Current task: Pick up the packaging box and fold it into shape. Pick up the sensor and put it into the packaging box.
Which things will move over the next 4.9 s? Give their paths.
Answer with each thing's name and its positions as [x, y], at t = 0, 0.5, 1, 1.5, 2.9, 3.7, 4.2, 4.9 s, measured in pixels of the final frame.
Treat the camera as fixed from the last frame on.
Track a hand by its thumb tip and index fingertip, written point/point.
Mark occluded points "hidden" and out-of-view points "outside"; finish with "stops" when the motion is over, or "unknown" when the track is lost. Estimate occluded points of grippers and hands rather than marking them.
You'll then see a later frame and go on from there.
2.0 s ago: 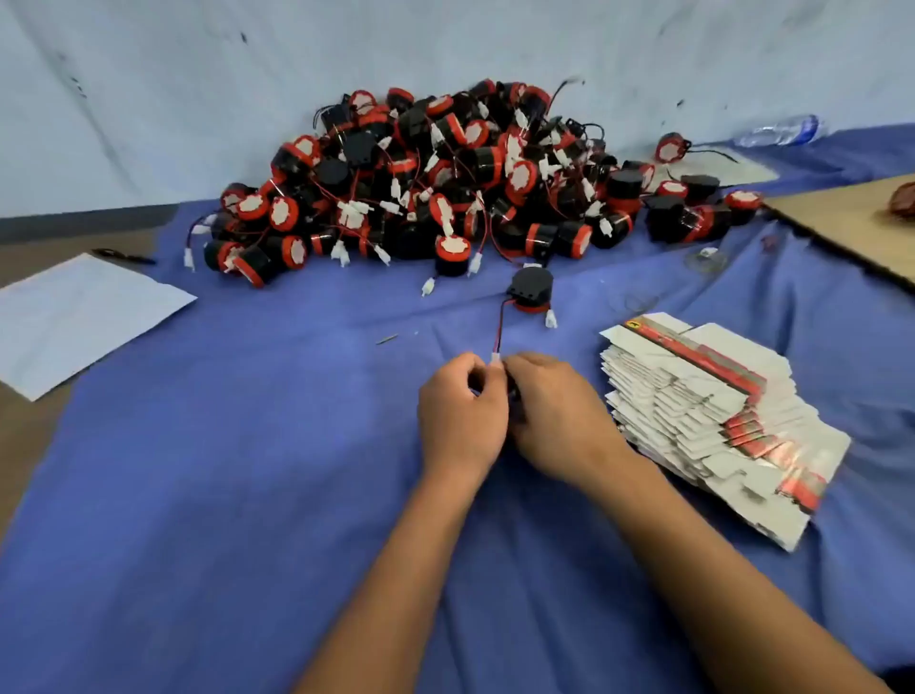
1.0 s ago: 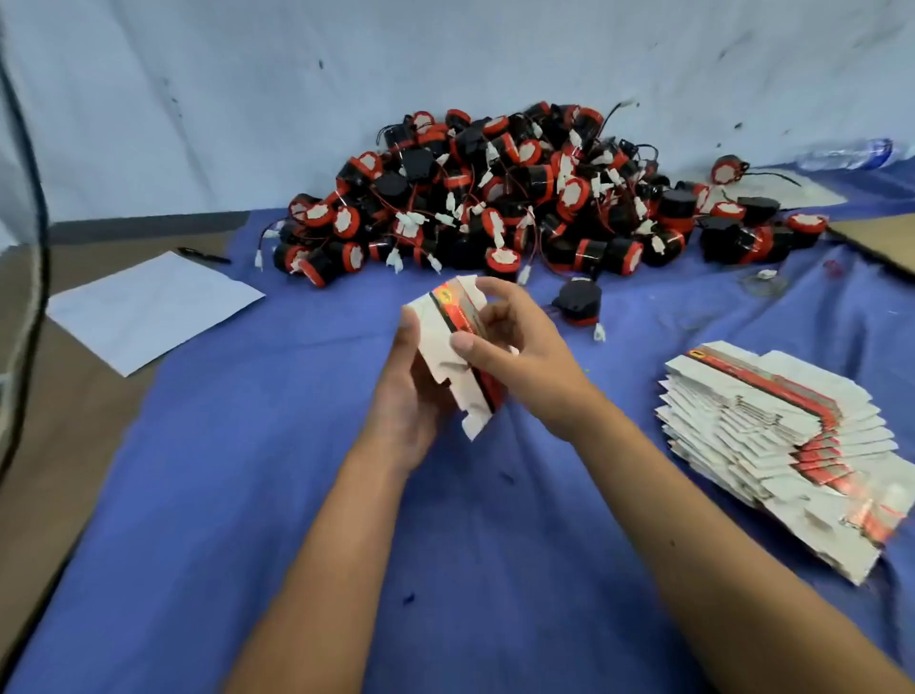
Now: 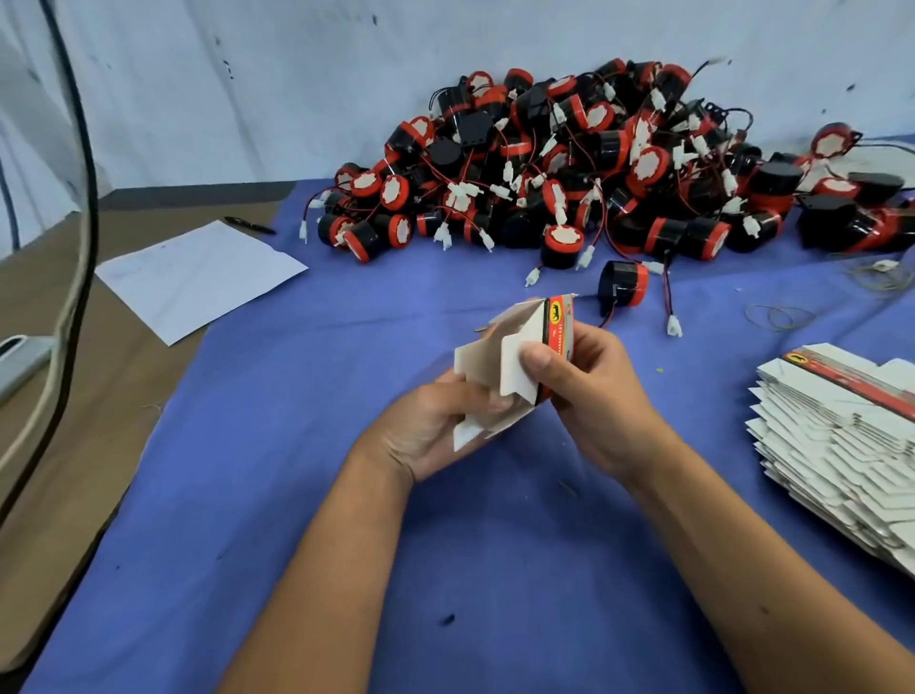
red and white packaging box: [515, 365] [468, 352] [487, 342] [492, 336] [530, 333] [529, 351] [530, 359] [581, 371]
black and red wired sensor: [623, 283] [623, 283] [623, 283] [623, 283] [623, 283] [625, 289] [607, 290] [654, 283]
left hand: [516, 402]/[545, 345] [478, 318]/[479, 291] [472, 306]/[490, 287] [456, 300]/[485, 299] [490, 313]/[527, 298] [488, 336]/[498, 342] [484, 358]/[495, 327] [536, 360]/[542, 349]
right hand: [519, 341]/[498, 337] [484, 393]/[464, 325] [494, 356]/[502, 311] [484, 364]/[506, 321] [526, 357]/[527, 321] [627, 284]/[602, 274] [592, 311]/[619, 283] [731, 268]/[685, 244]

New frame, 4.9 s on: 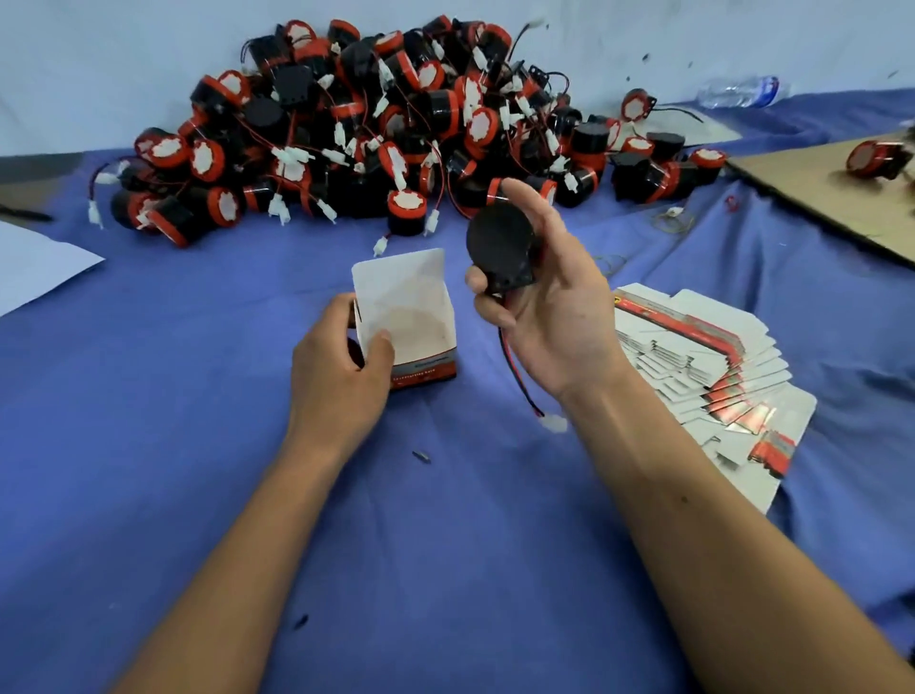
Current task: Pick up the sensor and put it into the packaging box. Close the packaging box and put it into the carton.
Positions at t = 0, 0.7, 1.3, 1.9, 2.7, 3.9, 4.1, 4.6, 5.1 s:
red and white packaging box: [410, 336] [398, 339] [409, 332] [424, 348] [430, 318] [428, 331] [425, 329] [430, 345] [420, 351]
black and red wired sensor: [502, 243] [406, 314] [402, 334] hidden hidden hidden hidden [427, 344] hidden
left hand: [377, 331]/[380, 319] [354, 313]/[388, 311] [398, 321]/[383, 316] [440, 341]/[420, 326] [399, 343]/[409, 340] [423, 372]/[419, 324] [419, 373]/[417, 319] [401, 368]/[408, 322] [401, 339]/[400, 316]
right hand: [533, 219]/[496, 199] [436, 323]/[382, 277] [506, 306]/[454, 272] [468, 293]/[471, 296] [405, 314]/[415, 352] [411, 351]/[415, 374] [402, 353]/[413, 374] [435, 315]/[430, 313] [443, 322]/[416, 311]

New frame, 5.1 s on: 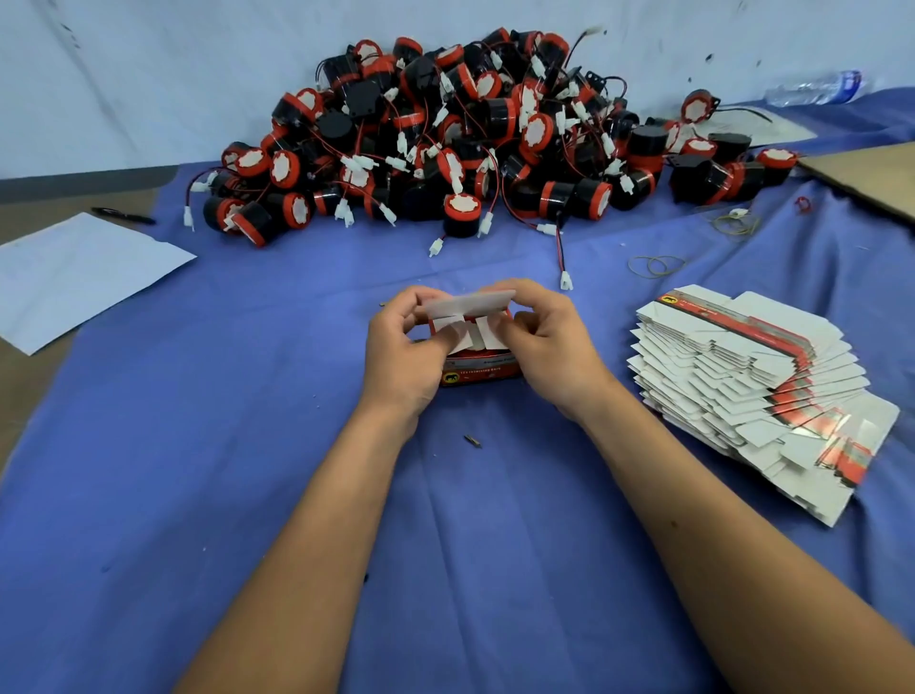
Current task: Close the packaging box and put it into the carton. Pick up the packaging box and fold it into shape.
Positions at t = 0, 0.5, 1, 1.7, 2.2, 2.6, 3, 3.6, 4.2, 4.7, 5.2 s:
red and white packaging box: [473, 343] [468, 342] [462, 339] [457, 327] [569, 277] hidden hidden hidden hidden hidden hidden
red and white packaging box: [731, 328] [731, 328] [731, 328] [731, 328] [731, 328] [731, 328] [731, 328] [707, 292] [520, 267] [505, 294] [502, 283]
left hand: [456, 332]/[456, 310] [458, 360]/[450, 331] [464, 376]/[447, 296] [440, 343]/[439, 321] [594, 288]/[560, 246] unknown
right hand: [497, 317]/[471, 305] [468, 357]/[467, 327] [472, 313]/[454, 293] [484, 327]/[473, 327] [600, 327]/[594, 276] unknown

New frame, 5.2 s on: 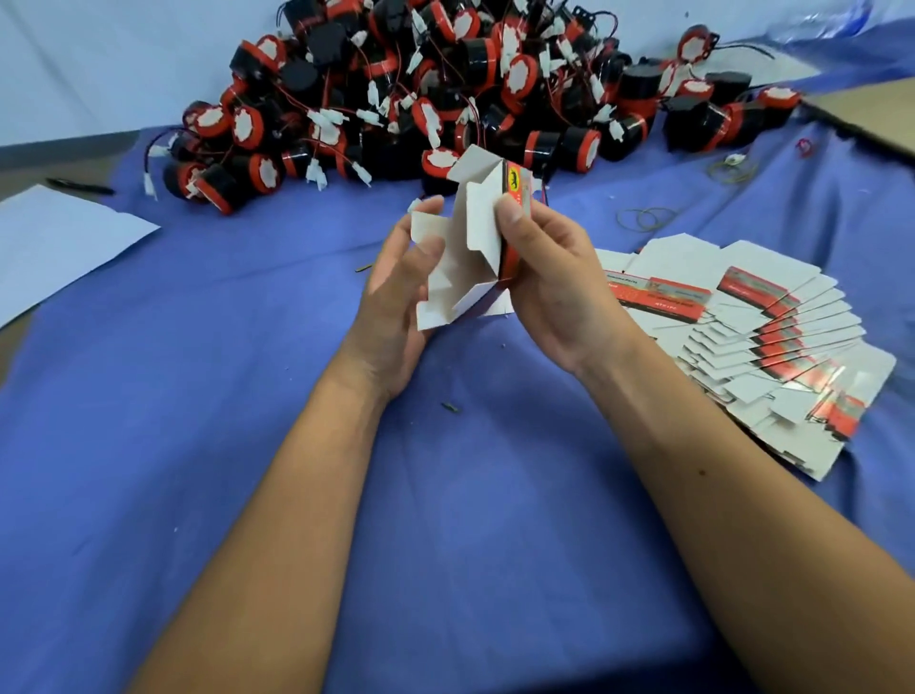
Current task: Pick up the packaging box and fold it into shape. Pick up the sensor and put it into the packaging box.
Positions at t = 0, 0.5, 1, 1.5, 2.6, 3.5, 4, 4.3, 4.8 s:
red and white packaging box: [479, 240] [449, 267] [436, 256] [428, 248] [433, 269] [452, 259] [374, 274] [366, 273] [377, 276]
black and red wired sensor: [439, 169] [439, 169] [439, 169] [439, 169] [439, 169] [439, 169] [439, 169] [420, 196] [456, 208]
left hand: [457, 247]/[457, 232] [455, 253]/[450, 218] [429, 239]/[431, 211] [376, 221]/[417, 224] [366, 218]/[425, 207] [402, 218]/[420, 212] [317, 264]/[329, 267] [308, 269]/[319, 272] [324, 257]/[335, 267]
right hand: [496, 209]/[460, 211] [443, 295]/[434, 244] [439, 288]/[444, 227] [429, 287]/[445, 203] [432, 271]/[430, 249] [455, 297]/[440, 285] [463, 176]/[451, 155] [412, 213]/[423, 183] [424, 224]/[458, 185]

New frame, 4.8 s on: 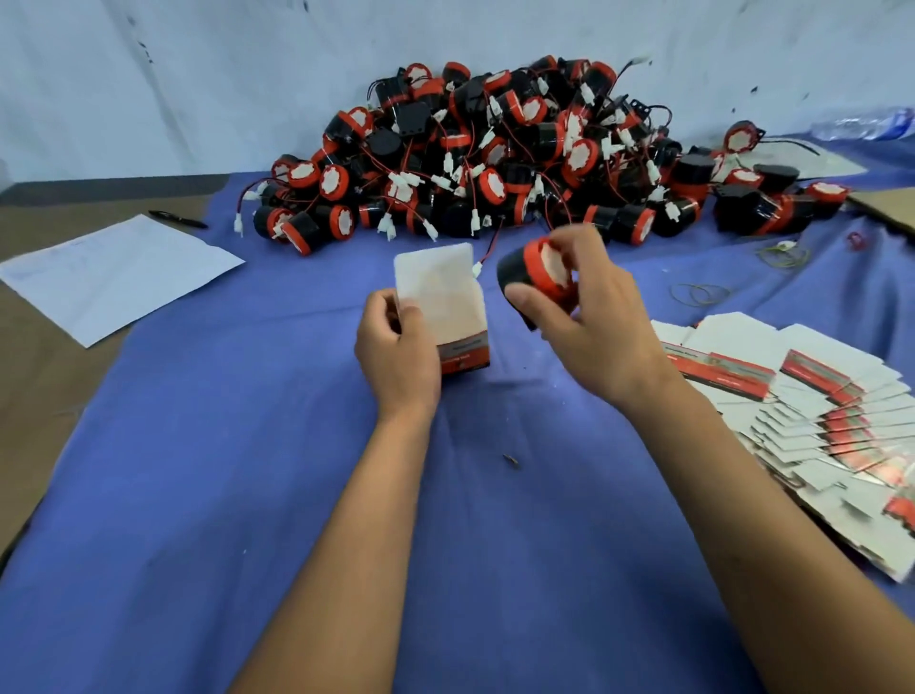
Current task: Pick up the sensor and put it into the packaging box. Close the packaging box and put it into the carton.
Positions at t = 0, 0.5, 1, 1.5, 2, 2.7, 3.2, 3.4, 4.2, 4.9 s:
red and white packaging box: [446, 326] [471, 331] [486, 332] [503, 329] [508, 319] [507, 335] [516, 340] [511, 343] [506, 355] [501, 352]
black and red wired sensor: [538, 276] [482, 322] [490, 335] hidden hidden hidden [516, 340] [507, 343] hidden hidden
left hand: [404, 305]/[413, 315] [433, 298]/[452, 313] [478, 326]/[466, 313] [512, 323]/[493, 335] [487, 334]/[474, 350] [498, 379]/[497, 340] [496, 374]/[492, 326] [489, 372]/[491, 323] [491, 369]/[492, 331] [491, 389]/[493, 317]
right hand: [508, 288]/[540, 255] [489, 346]/[479, 296] [548, 355]/[521, 307] [535, 306]/[521, 308] [489, 316]/[500, 341] [513, 339]/[499, 347] [566, 273]/[554, 280] [530, 323]/[522, 313] [504, 359]/[501, 331] [515, 326]/[495, 310]

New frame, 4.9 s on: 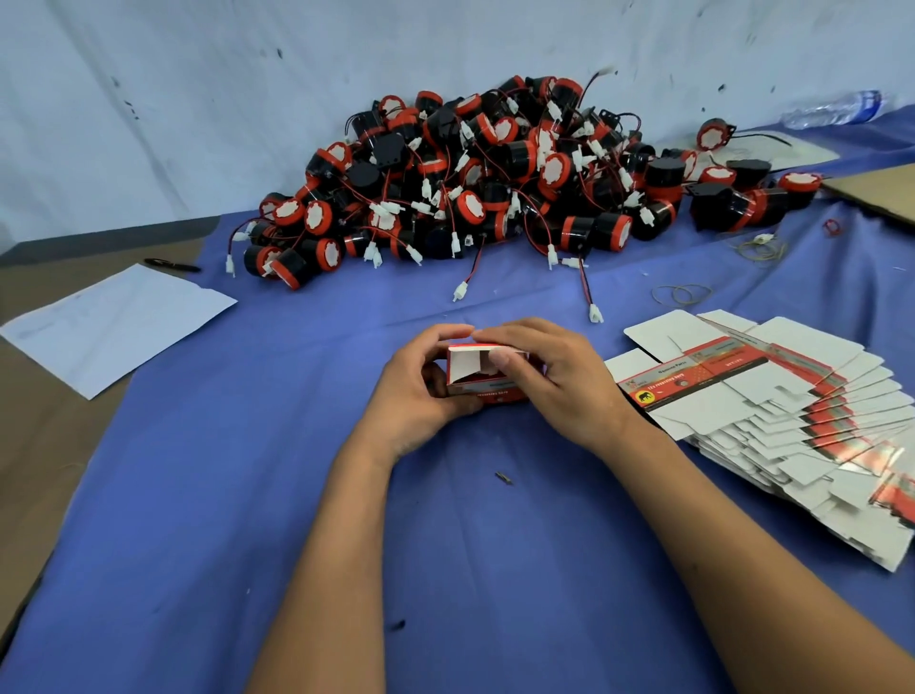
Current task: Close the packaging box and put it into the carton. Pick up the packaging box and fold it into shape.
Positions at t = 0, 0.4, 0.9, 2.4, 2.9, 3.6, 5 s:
red and white packaging box: [695, 372] [695, 372] [695, 372] [695, 372] [713, 363] [490, 343] [496, 351]
left hand: [480, 407]/[477, 338] [478, 406]/[468, 332] [464, 357]/[473, 344] outside [669, 358]/[649, 357] [462, 328]/[464, 316] [510, 431]/[460, 259]
right hand: [496, 346]/[476, 331] [501, 364]/[469, 337] [515, 353]/[501, 342] unknown

